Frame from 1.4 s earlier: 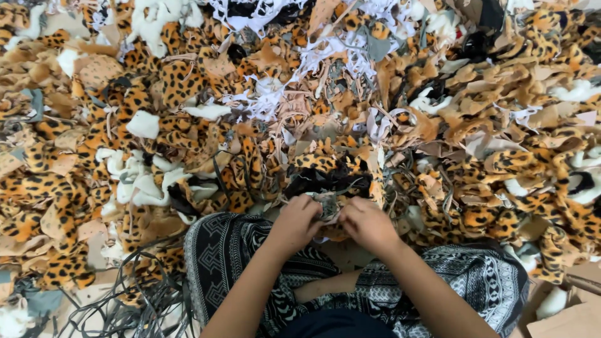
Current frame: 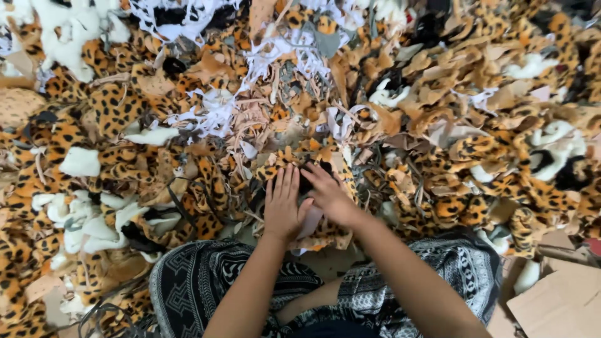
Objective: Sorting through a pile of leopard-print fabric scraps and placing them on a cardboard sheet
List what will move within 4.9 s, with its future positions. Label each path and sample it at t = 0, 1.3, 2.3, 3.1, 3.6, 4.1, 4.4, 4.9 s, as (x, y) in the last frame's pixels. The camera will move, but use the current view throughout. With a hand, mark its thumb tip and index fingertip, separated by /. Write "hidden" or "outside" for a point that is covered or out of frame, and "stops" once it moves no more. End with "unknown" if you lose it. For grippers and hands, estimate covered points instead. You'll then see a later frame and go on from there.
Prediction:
bundle of grey and tan fabric trimmings: (302, 212) (293, 226) stops
wide leopard-print fabric strip: hidden (413, 189) (308, 167) (299, 170) stops
tangle of white lacy fabric offcuts: (315, 17) (315, 17) (315, 17) (315, 17) (315, 17) (315, 17) outside (285, 50)
left hand: (312, 199)/(298, 170) (373, 205)/(367, 179) (274, 163)/(279, 154) (299, 190)/(293, 167) (302, 191)/(293, 168) (272, 104)/(264, 78) (279, 99)/(273, 71) (271, 81)/(266, 72)
right hand: (310, 194)/(305, 168) (416, 190)/(416, 175) (342, 164)/(344, 153) (303, 197)/(311, 168) (306, 193)/(313, 169) (278, 94)/(274, 58) (298, 82)/(285, 68) (319, 120)/(310, 117)

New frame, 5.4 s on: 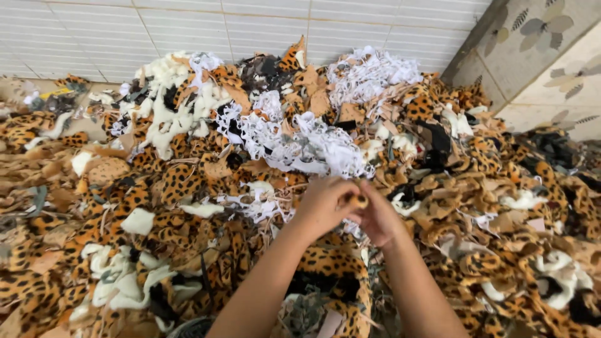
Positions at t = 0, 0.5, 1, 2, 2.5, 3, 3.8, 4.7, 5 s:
leopard-print fabric strip: (357, 201) (340, 281) (366, 306) (339, 299) (327, 282) (324, 270) (319, 270) stops
leopard-print scrap with tan backing: hidden hidden hidden hidden hidden hidden hidden (275, 198) (313, 217)
left hand: (354, 202)/(356, 192) (360, 264)/(359, 246) (361, 330)/(354, 272) (306, 311)/(303, 295) (293, 277)/(286, 268) (314, 292)/(311, 282) (326, 278)/(320, 253) (277, 235)/(280, 214) (293, 256)/(302, 243)
right hand: (370, 179)/(346, 184) (369, 236)/(362, 233) (359, 289)/(359, 274) (376, 294)/(378, 273) (366, 289)/(374, 268) (336, 296)/(325, 279) (323, 273)/(328, 250) (279, 197)/(264, 206) (309, 201)/(298, 203)

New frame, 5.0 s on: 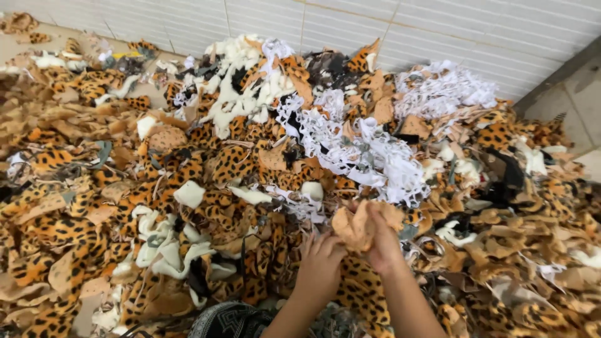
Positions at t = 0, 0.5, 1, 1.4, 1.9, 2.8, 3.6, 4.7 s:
leopard-print scrap with tan backing: (362, 223) (392, 301) (349, 310) (351, 306) (351, 314) stops
leopard-print fabric scrap: hidden hidden hidden hidden (310, 214) (358, 231) (348, 334) (348, 297)
left hand: (339, 259)/(350, 247) (408, 323)/(410, 294) (340, 310)/(330, 293) (349, 314)/(348, 309) (310, 217)/(306, 201) (354, 229)/(349, 230) outside/(319, 333) (323, 310)/(316, 304)
right hand: (368, 207)/(353, 207) (430, 293)/(418, 272) (384, 322)/(391, 305) (365, 316)/(361, 309) (308, 225)/(306, 201) (354, 244)/(363, 211) outside (386, 318)/(395, 316)

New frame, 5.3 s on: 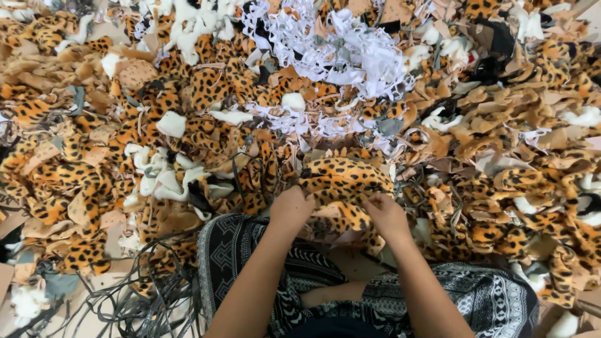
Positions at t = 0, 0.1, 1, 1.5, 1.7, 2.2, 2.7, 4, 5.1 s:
leopard-print fabric scrap: (338, 194) (336, 193) (352, 213) (353, 215) (348, 210) stops
broad leopard-print fabric scrap: hidden hidden hidden hidden hidden hidden hidden (268, 153) (290, 128)
left hand: (312, 202)/(301, 203) (310, 199)/(296, 195) (326, 234)/(325, 227) (328, 197)/(326, 194) (350, 203)/(348, 183) (344, 200)/(342, 176) (345, 195)/(342, 174) (258, 141)/(260, 145) (244, 117)/(263, 134)
right hand: (362, 205)/(367, 203) (358, 200)/(368, 196) (387, 224)/(390, 196) (391, 213)/(390, 206) (360, 209)/(363, 189) (351, 195)/(362, 173) (352, 193)/(364, 172) (270, 142)/(267, 136) (290, 126)/(291, 112)

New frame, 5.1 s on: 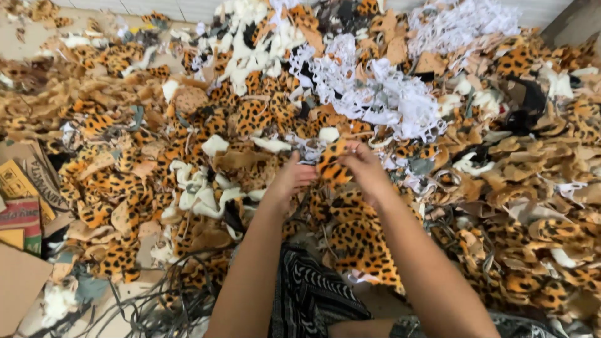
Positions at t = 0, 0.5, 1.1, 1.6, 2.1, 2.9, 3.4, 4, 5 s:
broad leopard-print fabric scrap: (333, 161) (412, 197) (375, 245) (387, 218) (370, 238) (370, 242) (381, 236) stops
left hand: (296, 148)/(306, 164) (376, 188)/(391, 223) (363, 237)/(343, 222) (371, 207)/(357, 189) (347, 239)/(338, 229) (344, 245)/(343, 239) (370, 225)/(367, 206) (374, 228)/(372, 205) (410, 198)/(406, 186)
right hand: (336, 160)/(338, 147) (417, 185)/(426, 154) (395, 242)/(403, 229) (405, 232)/(412, 221) (392, 263)/(394, 254) (391, 274)/(392, 261) (381, 238)/(392, 218) (374, 235)/(388, 214) (429, 163)/(434, 159)

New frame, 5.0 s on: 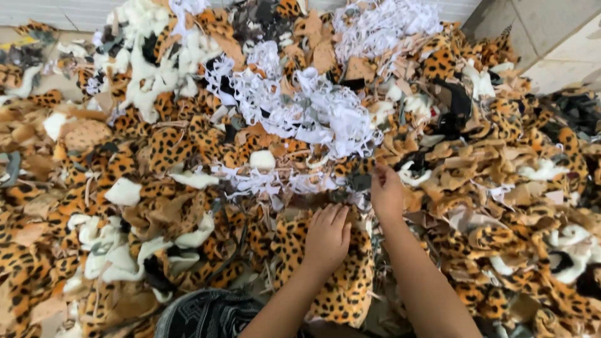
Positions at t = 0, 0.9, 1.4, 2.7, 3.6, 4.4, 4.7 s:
narrow leopard-print fabric scrap: (380, 171) (460, 160) (401, 240) (353, 255) (355, 263) (334, 249) (331, 254)
left hand: (350, 223)/(347, 208) (414, 210)/(401, 182) (368, 283)/(355, 279) (339, 246)/(337, 245) (315, 285)/(316, 283) (304, 263)/(302, 256) (294, 259)/(292, 253)
right hand: (369, 177)/(373, 171) (486, 162)/(469, 157) (423, 231)/(414, 210) (351, 271)/(345, 258) (388, 241)/(381, 241) (363, 254)/(368, 241) (368, 257)/(364, 245)

